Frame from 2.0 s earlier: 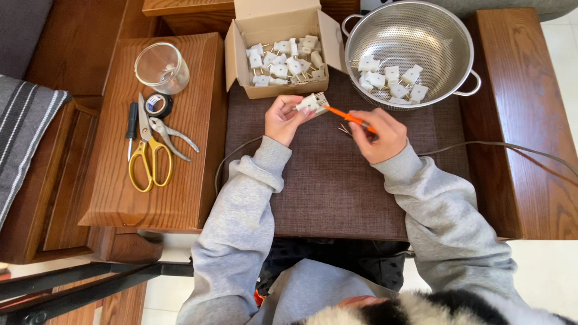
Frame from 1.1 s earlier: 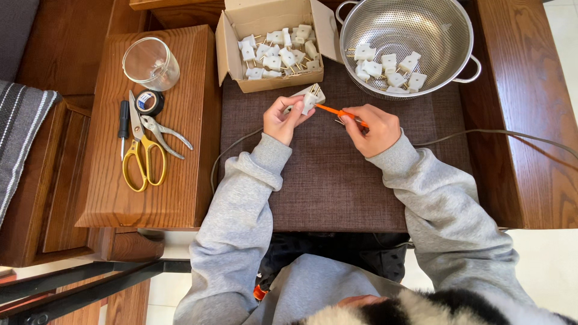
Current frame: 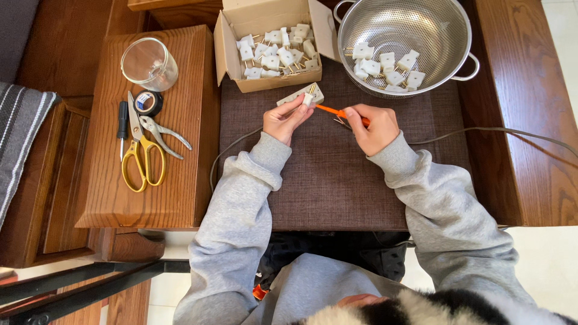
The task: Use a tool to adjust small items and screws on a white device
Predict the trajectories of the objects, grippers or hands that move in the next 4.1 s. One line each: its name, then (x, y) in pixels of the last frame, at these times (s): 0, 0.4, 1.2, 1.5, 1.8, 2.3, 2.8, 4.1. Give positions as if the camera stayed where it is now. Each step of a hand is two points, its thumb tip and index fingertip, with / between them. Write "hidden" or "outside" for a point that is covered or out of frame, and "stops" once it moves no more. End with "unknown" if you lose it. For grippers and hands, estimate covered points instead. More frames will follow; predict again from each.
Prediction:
right hand: (349, 109)/(343, 115) (343, 113)/(341, 111) (357, 102)/(355, 95) (349, 109)/(351, 101) (363, 105)/(362, 101) (359, 107)/(356, 107) (352, 111)/(350, 109) (356, 108)/(349, 104)

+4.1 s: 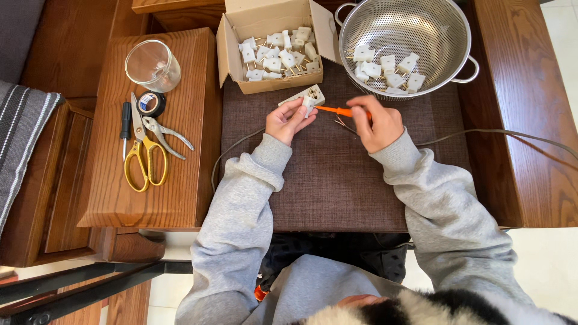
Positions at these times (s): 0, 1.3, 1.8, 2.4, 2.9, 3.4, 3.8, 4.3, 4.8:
white plug casing half: (308, 105) (319, 126) (320, 115) (322, 129) (325, 126) (324, 126) (325, 130) (324, 126) (311, 119)
left hand: (305, 107)/(304, 98) (317, 121)/(319, 118) (314, 114)/(317, 108) (329, 137)/(325, 123) (331, 138)/(323, 118) (329, 135)/(323, 117) (331, 140)/(323, 122) (328, 134)/(326, 119) (308, 117)/(317, 109)
right hand: (357, 109)/(349, 105) (358, 107)/(360, 106) (337, 122)/(343, 103) (331, 131)/(329, 120) (326, 141)/(329, 115) (328, 137)/(329, 120) (329, 141)/(328, 124) (332, 132)/(326, 124) (339, 120)/(333, 118)

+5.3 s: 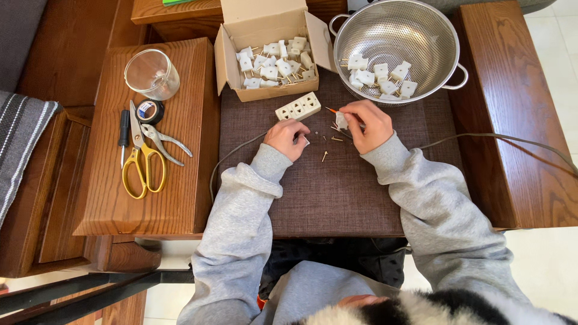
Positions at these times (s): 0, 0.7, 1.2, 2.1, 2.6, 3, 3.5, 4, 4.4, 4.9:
orange screwdriver: (333, 111) (333, 111) (333, 111) (341, 119) (331, 130) (324, 132) (327, 134) (335, 126) (333, 127) (336, 123)
white plug casing half: (341, 120) (341, 149) (354, 164) stops
brass plug pin: (324, 156) (324, 156) (325, 155) (301, 118) stops
left hand: (303, 136)/(307, 134) (313, 130)/(315, 127) (330, 158)/(325, 147) (308, 121)/(303, 117) stops
right hand: (347, 112)/(341, 111) (342, 139)/(339, 144) (338, 133)/(338, 130) (344, 119)/(342, 113) (341, 122)/(336, 118) (341, 120)/(337, 117) (340, 119)/(340, 116) (358, 106)/(349, 110) (358, 110)/(346, 109) (352, 115)/(355, 103)

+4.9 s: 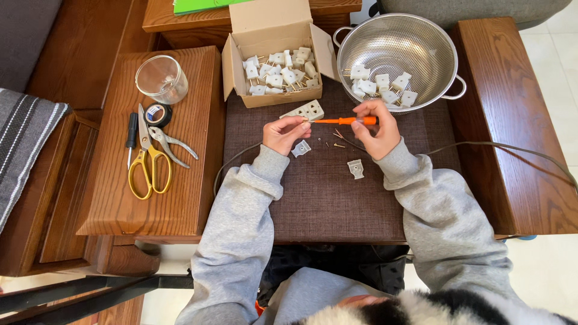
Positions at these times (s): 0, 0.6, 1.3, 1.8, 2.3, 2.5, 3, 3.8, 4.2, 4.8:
orange screwdriver: (344, 121) (347, 121) (352, 121) (350, 124) (350, 124) (349, 123) (350, 124) (353, 111) (348, 119) (350, 116)
left hand: (308, 125)/(305, 119) (310, 124)/(307, 123) (309, 126)/(309, 126) (311, 125)/(309, 125) (310, 126)/(309, 125) (310, 125)/(309, 124) (310, 125)/(310, 124) (328, 142)/(328, 141) (328, 161)/(327, 159) (332, 150)/(335, 146)
right hand: (355, 121)/(358, 109) (360, 118)/(361, 109) (368, 115)/(365, 115) (366, 116)/(362, 118) (366, 114)/(360, 116) (359, 120)/(361, 113) (367, 115)/(360, 113) (364, 110)/(362, 107) (357, 115)/(355, 114) (359, 112)/(357, 112)

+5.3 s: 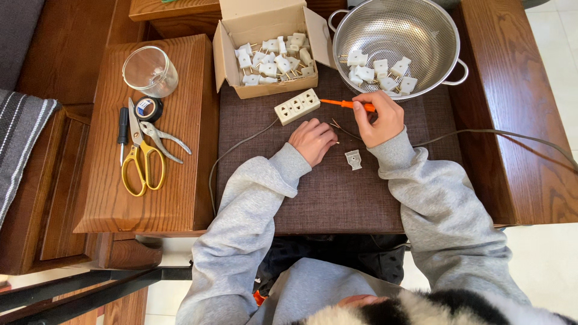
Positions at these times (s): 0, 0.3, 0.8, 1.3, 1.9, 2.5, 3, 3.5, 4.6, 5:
orange screwdriver: (348, 104) (347, 96) (337, 113) (335, 113) (334, 115) (334, 114) (336, 116) stops
brass plug pin: (336, 142) (314, 115) (292, 104) (295, 107) stops
left hand: (336, 142)/(333, 141) (312, 117)/(317, 108) (293, 107)/(291, 97) (296, 108)/(293, 97) stops
right hand: (357, 101)/(354, 99) (358, 100)/(354, 91) (346, 114)/(342, 110) (346, 114)/(341, 110) (340, 117)/(337, 111) (351, 116)/(339, 109) (343, 119)/(343, 110) (347, 118)/(349, 105) (347, 117)/(347, 107) (347, 115)/(347, 110)

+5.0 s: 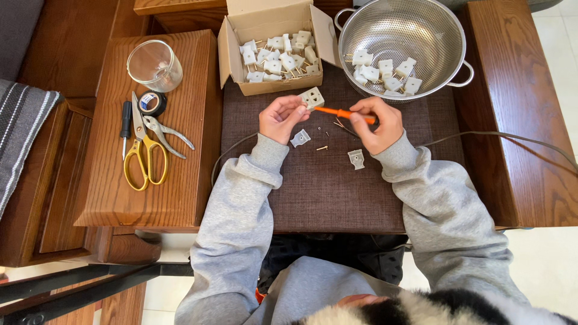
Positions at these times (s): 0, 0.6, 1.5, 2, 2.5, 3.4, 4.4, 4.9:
orange screwdriver: (344, 114) (348, 103) (352, 106) (345, 107) stops
brass plug pin: (304, 106) (296, 105) (304, 107) (322, 126) stops
left hand: (305, 107)/(301, 96) (288, 101)/(290, 89) (302, 110)/(303, 95) (323, 129)/(325, 117) (325, 126)/(326, 115) (328, 127)/(328, 116) (326, 126)/(326, 113) (329, 129)/(328, 113)
right hand: (353, 114)/(353, 109) (361, 103)/(352, 99) (359, 113)/(362, 103) (333, 128)/(333, 123) (329, 132)/(331, 126) (332, 126)/(335, 127) stops

